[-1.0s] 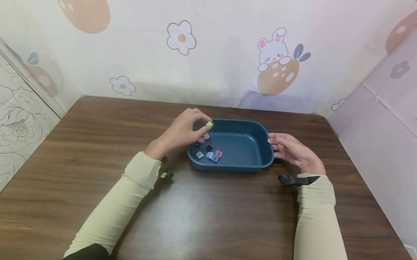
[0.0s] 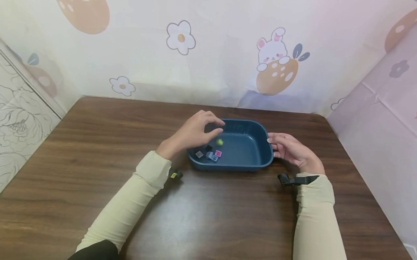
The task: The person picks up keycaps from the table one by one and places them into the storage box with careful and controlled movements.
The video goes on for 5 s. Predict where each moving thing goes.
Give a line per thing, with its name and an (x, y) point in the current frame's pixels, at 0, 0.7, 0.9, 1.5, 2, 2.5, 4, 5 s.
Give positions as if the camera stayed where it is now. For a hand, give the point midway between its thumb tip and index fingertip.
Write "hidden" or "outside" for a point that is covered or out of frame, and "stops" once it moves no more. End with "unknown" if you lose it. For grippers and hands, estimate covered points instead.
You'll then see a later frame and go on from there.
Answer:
dark brown keycap: (163, 158) (163, 158) (163, 158) (163, 158) (163, 158) hidden (168, 145) (178, 131)
left hand: (228, 129) (218, 126) (212, 127) (187, 134) (170, 144) (170, 155) (174, 147) (185, 134)

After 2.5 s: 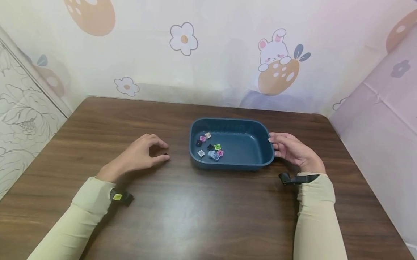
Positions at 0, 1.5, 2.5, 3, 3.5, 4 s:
dark brown keycap: hidden (170, 143) (180, 130) (194, 126) (205, 123) (216, 124)
left hand: (173, 154) (176, 146) (187, 133) (200, 128) (212, 126) (222, 127)

